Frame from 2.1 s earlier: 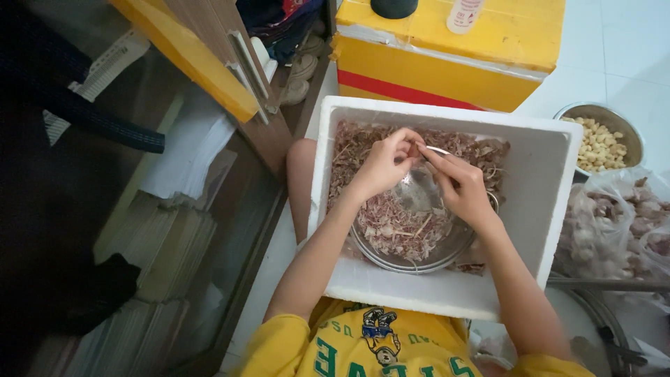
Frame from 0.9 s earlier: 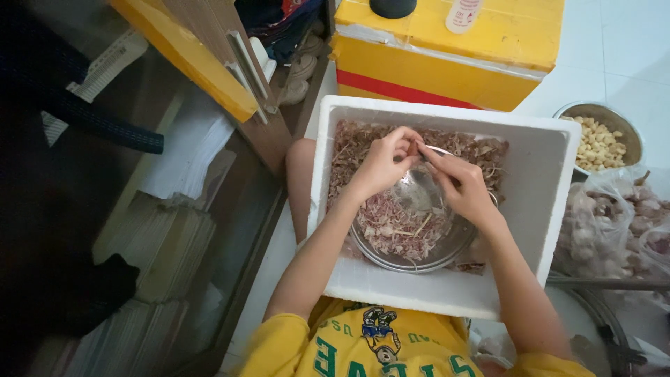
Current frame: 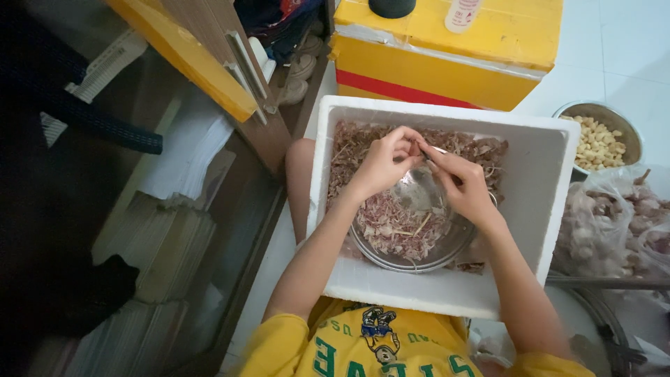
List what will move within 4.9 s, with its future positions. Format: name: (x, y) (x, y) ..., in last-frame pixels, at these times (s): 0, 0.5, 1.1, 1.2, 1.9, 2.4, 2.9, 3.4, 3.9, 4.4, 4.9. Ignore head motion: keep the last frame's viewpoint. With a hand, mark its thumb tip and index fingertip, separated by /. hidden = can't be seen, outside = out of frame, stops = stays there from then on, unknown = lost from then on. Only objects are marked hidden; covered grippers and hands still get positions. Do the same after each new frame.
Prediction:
small paring knife: (426, 158) (427, 158) (429, 156) (429, 156) (425, 160) (428, 159) (446, 152) (424, 160) stops
left hand: (416, 159)/(423, 140) (417, 159)/(424, 140) (417, 159)/(424, 140) (416, 161)/(424, 141) (414, 160)/(425, 144) (416, 160)/(425, 143) (416, 164)/(426, 150) (420, 157)/(419, 139) (417, 155)/(413, 150) stops
right hand: (428, 166)/(420, 147) (430, 164)/(422, 147) (437, 161)/(429, 145) (438, 159)/(429, 143) (429, 165)/(420, 148) (436, 163)/(425, 146) (447, 154)/(438, 135) (428, 168)/(421, 148) stops

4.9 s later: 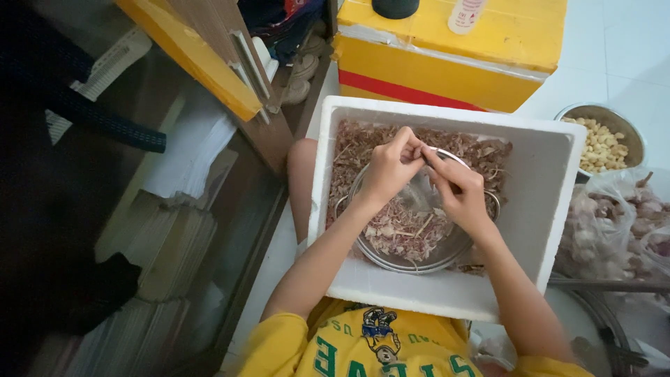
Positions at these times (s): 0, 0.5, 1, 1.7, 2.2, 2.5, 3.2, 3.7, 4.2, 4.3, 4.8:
garlic clove: (419, 152) (418, 152) (418, 152) (417, 151) (418, 151) (419, 151) (422, 150) (428, 143) stops
small paring knife: (428, 164) (428, 163) (428, 163) (427, 163) (427, 162) (430, 160) (435, 157) stops
left hand: (424, 154)/(418, 153) (422, 154)/(417, 153) (422, 153)/(418, 153) (420, 151)/(415, 154) (420, 150)/(416, 153) (422, 151)/(418, 153) (429, 149)/(420, 154) (426, 150)/(427, 133) stops
right hand: (429, 171)/(425, 150) (431, 170)/(424, 149) (430, 170)/(424, 150) (430, 169)/(424, 149) (430, 169)/(424, 149) (430, 168)/(426, 146) (436, 163)/(431, 144) (438, 158)/(435, 139) (436, 165)/(432, 143) stops

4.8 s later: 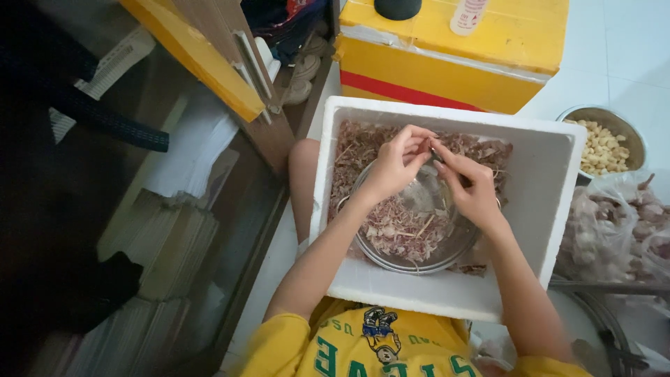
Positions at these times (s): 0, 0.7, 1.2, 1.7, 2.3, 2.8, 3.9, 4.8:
right hand: (437, 165)/(432, 143) (439, 162)/(433, 145) (448, 155)/(440, 135) (439, 162)/(431, 147) (435, 166)/(429, 146) (437, 166)/(431, 147) (441, 160)/(435, 143) (446, 164)/(440, 150)

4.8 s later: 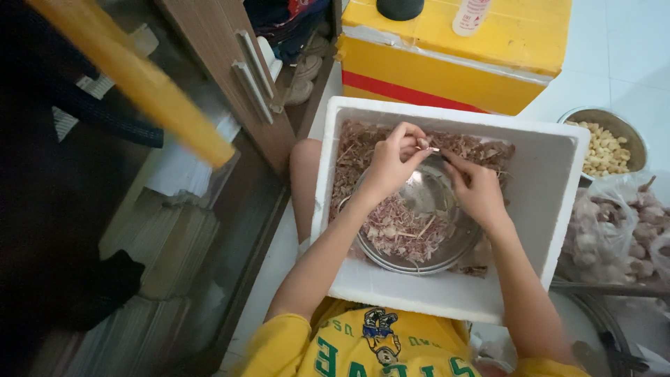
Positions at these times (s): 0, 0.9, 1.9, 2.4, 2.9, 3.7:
left hand: (427, 151)/(424, 138) (426, 155)/(427, 143) (425, 160)/(423, 152) stops
right hand: (448, 165)/(442, 151) (436, 173)/(432, 150) (435, 171)/(429, 150) (434, 170)/(427, 151) (436, 168)/(430, 148) (438, 168)/(431, 146)

